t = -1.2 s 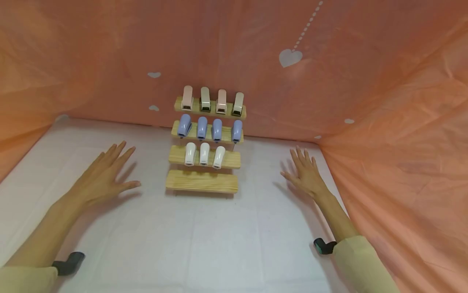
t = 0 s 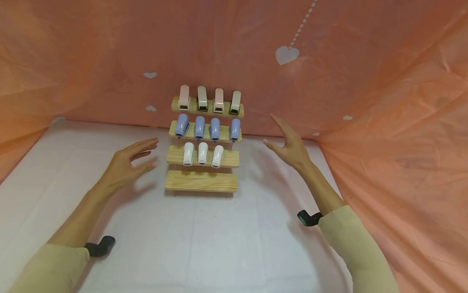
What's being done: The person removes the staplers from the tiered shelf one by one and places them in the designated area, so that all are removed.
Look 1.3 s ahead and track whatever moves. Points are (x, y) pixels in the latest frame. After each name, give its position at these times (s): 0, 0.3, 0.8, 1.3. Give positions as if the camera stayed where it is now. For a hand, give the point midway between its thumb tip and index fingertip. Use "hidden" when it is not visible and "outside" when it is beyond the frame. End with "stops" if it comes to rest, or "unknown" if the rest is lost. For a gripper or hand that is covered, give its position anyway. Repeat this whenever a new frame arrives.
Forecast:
left hand: (154, 153) (161, 154) (168, 154) (168, 154)
right hand: (264, 128) (258, 120) (248, 107) (237, 103)

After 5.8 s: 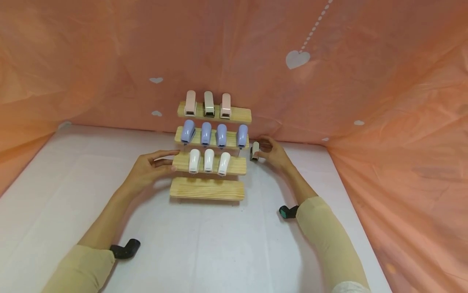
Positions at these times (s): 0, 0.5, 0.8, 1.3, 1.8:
right hand: (254, 145) (260, 134) (260, 127) (254, 116) (239, 107)

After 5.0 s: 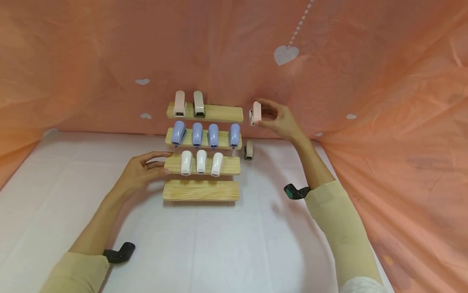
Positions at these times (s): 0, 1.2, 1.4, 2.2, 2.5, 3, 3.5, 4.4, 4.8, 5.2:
pink mini stapler: (256, 113) (260, 141) (260, 144) (257, 149) stops
right hand: (253, 112) (259, 139) (258, 142) (254, 148) (254, 149) (255, 146) (254, 134) (248, 113) (232, 104) (217, 101)

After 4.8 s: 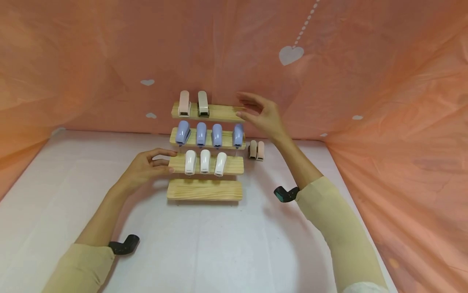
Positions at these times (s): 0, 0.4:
right hand: (236, 104) (221, 101)

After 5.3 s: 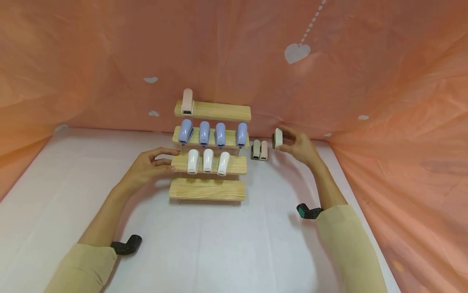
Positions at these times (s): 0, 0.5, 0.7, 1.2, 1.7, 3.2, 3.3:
pale green mini stapler: (278, 138) (276, 146) (275, 149) (271, 151) stops
right hand: (275, 137) (273, 145) (272, 147) (267, 151) (267, 150) (253, 114) (248, 112)

